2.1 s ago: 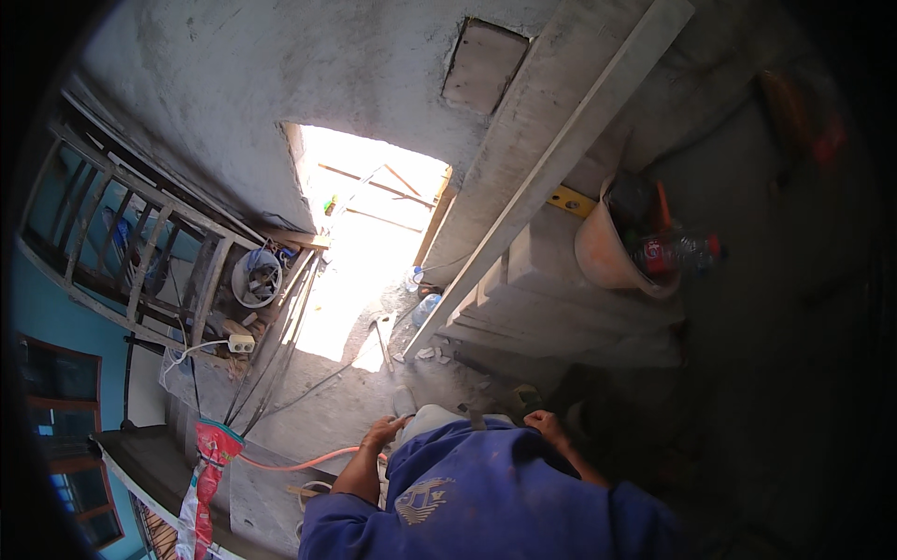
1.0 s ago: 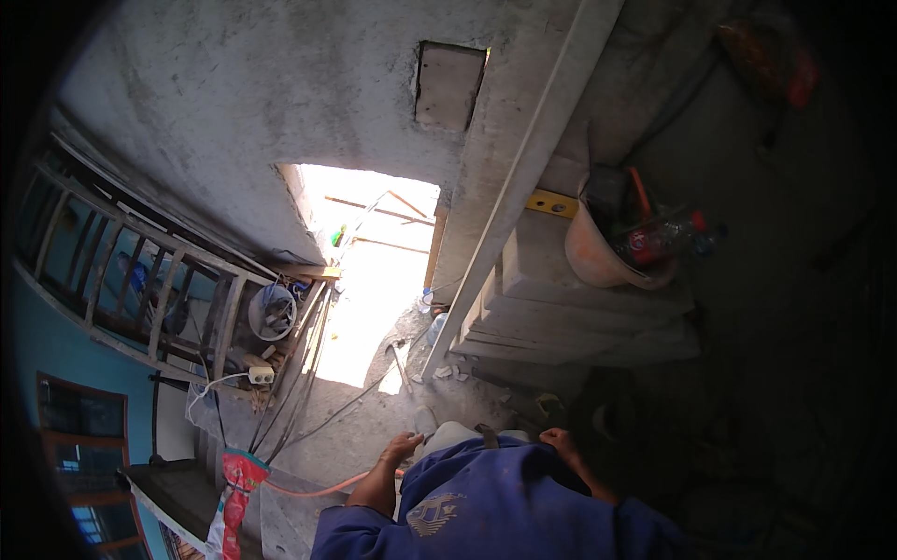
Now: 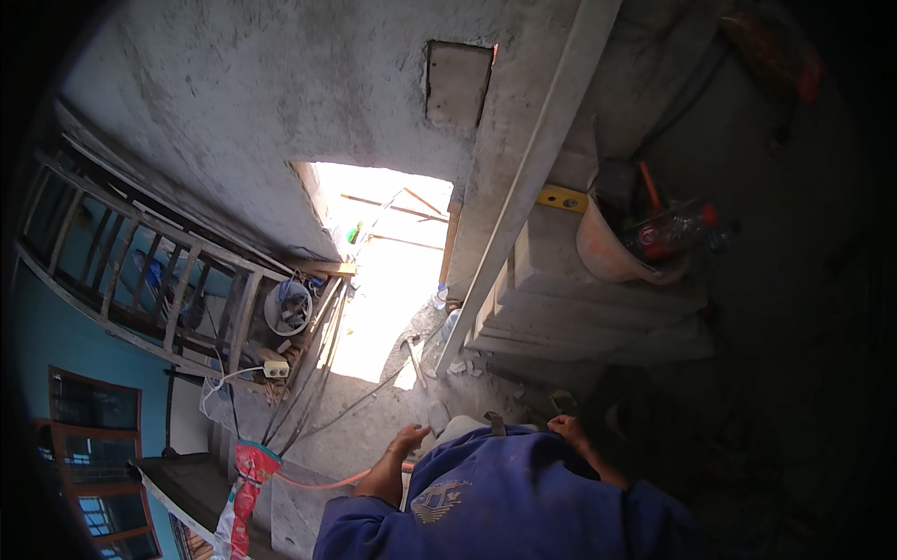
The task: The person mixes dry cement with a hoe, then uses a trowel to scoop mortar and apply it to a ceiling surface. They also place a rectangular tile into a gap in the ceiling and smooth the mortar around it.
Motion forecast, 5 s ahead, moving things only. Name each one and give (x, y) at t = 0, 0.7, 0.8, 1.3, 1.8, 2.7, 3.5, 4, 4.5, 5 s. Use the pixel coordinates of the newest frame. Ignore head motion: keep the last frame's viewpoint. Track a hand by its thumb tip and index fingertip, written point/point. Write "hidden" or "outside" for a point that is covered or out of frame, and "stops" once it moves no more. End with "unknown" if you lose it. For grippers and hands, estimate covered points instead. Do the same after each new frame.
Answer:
left hand: (431, 427)/(420, 427) (430, 426)/(422, 425) (435, 422)/(427, 420) (487, 416)/(474, 413) (498, 427)/(485, 420) (525, 477)/(511, 467) (505, 489)/(488, 482) (525, 483)/(508, 475) (516, 491)/(498, 482) (518, 492)/(500, 484)
right hand: (547, 423)/(547, 425) (538, 426)/(537, 425) (535, 424)/(535, 424) (561, 451)/(557, 453) (565, 505)/(560, 507) (583, 528)/(579, 529) (611, 501)/(609, 500) (601, 510)/(600, 514) (608, 504)/(605, 505) (602, 506)/(602, 505)

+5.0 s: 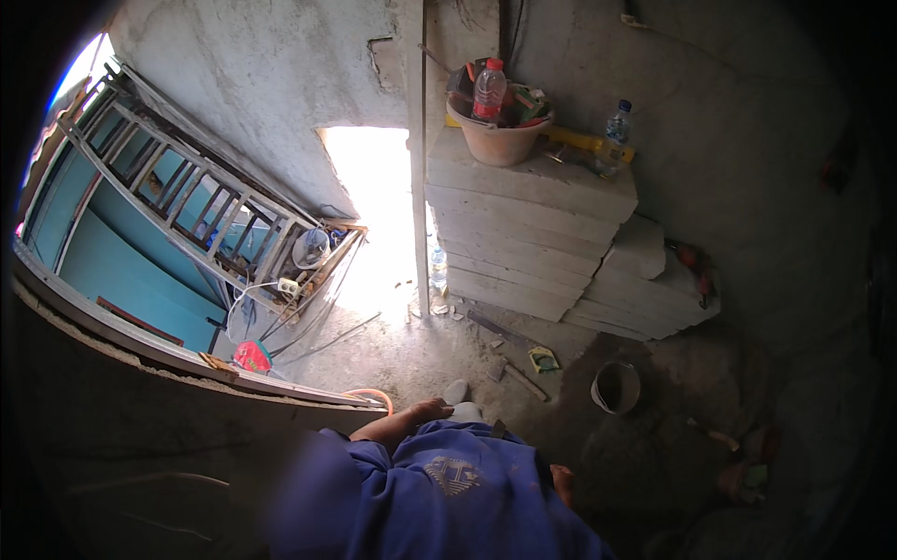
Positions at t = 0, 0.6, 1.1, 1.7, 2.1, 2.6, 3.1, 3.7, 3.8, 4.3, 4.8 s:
left hand: (451, 412)/(440, 405) (451, 413)/(441, 407) (433, 401)/(425, 401) (390, 358)/(391, 364) (354, 297)/(355, 303) (310, 128)/(304, 122) (291, 73)/(278, 69) stops
right hand: (551, 464)/(552, 463) (556, 463)/(555, 463) (545, 447)/(542, 448) (491, 333)/(492, 338) (405, 230)/(407, 236) (389, 119)/(395, 115) (394, 75)/(412, 61) (391, 67)/(408, 48) stops

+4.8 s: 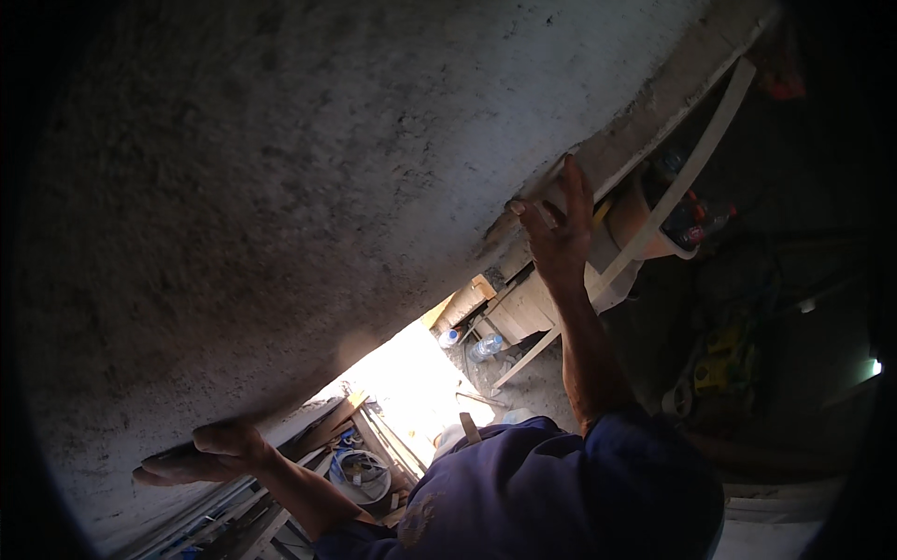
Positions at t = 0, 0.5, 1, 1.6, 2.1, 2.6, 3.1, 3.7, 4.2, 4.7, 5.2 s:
left hand: (202, 438)/(140, 456) (200, 434)/(139, 455) (199, 434)/(136, 455) (197, 431)/(138, 454) (197, 429)/(138, 453) (192, 426)/(133, 446) (485, 301)/(479, 266) (484, 279)/(486, 230) (501, 275)/(504, 223) (525, 226)/(523, 161) (525, 222)/(504, 160)
right hand: (513, 206)/(566, 159) (509, 205)/(561, 159) (507, 212)/(560, 167) (488, 242)/(541, 200) (487, 242)/(539, 195) (491, 241)/(533, 193) (490, 238)/(531, 195) (496, 236)/(531, 193) stops

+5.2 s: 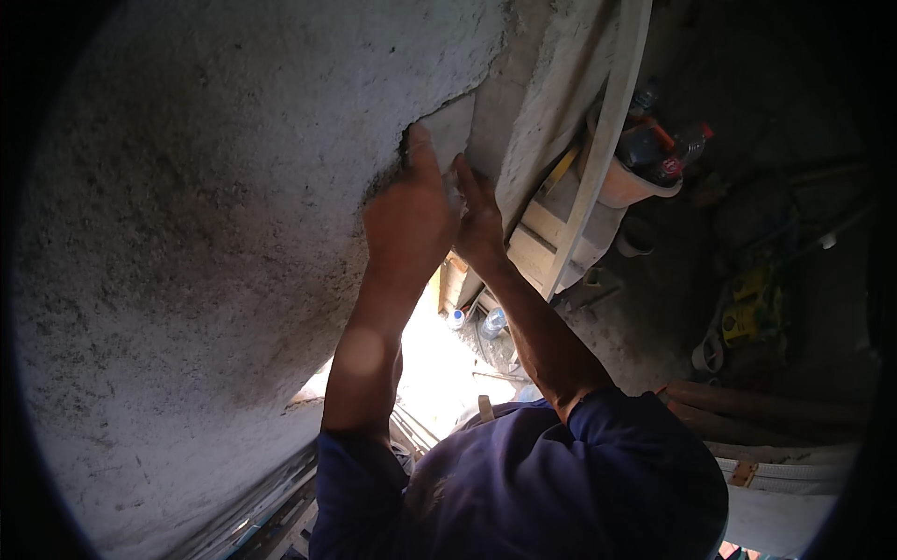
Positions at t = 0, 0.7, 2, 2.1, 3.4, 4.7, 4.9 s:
left hand: (443, 187)/(406, 133) (431, 188)/(409, 129) (418, 185)/(401, 133) (418, 186)/(401, 133) (404, 180)/(397, 122) (385, 187)/(364, 137) (406, 182)/(379, 126)
right hand: (444, 203)/(462, 158) (453, 205)/(466, 159) (477, 140)/(469, 101) (477, 140)/(469, 103) (489, 126)/(463, 95) (469, 131)/(462, 129) (473, 127)/(465, 126)

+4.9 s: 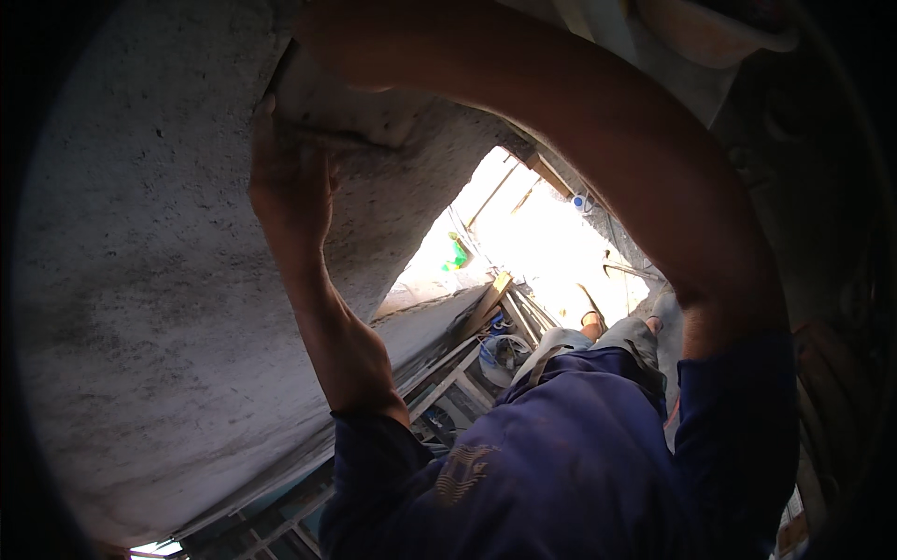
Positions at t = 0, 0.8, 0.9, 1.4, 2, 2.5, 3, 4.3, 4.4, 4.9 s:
left hand: (321, 138)/(274, 103) (318, 146)/(300, 106) (319, 145)/(306, 109) (320, 136)/(290, 94) (322, 133)/(292, 93) (329, 129)/(287, 86) (332, 125)/(295, 86) (738, 509)/(763, 506) (753, 540)/(776, 537) (849, 350)/(863, 337)
right hand: (342, 47)/(348, 44) (370, 24)/(359, 25) (365, 21)/(346, 20) (523, 183)/(507, 124) (633, 292)/(633, 257) (414, 85)/(378, 19) (390, 32)/outside (727, 337)/(736, 325) (720, 311)/(726, 296) (769, 317)/(764, 320)

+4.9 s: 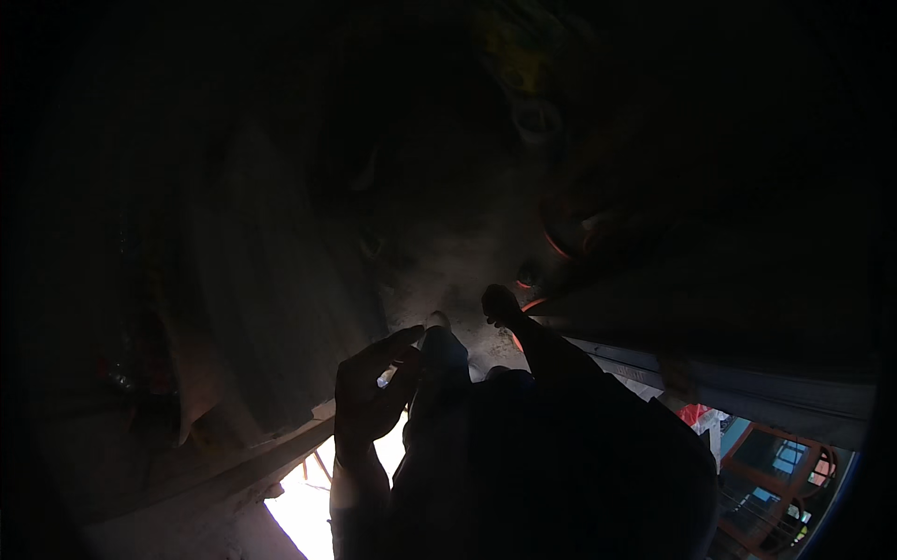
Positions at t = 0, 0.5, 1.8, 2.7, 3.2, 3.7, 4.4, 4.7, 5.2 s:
small trowel with a wooden handle: hidden hidden (502, 65) (505, 90) (506, 92) (458, 94) (385, 185) (383, 223) (400, 370)
left hand: (415, 365)/(415, 327) (369, 328)/(369, 328) (401, 141)/(396, 149) (496, 127)/(475, 143) (514, 125)/(495, 144) (501, 150)/(485, 167) (464, 177)/(474, 182) (470, 217)/(476, 220) (477, 288)/(483, 293)
right hand: (479, 301)/(481, 307) (513, 229)/(516, 242) (522, 116)/(523, 120) (525, 116)/(529, 115) (524, 114)/(521, 109) (478, 107)/(483, 107) (402, 170)/(395, 175) (396, 205)/(389, 208) (414, 334)/(404, 334)

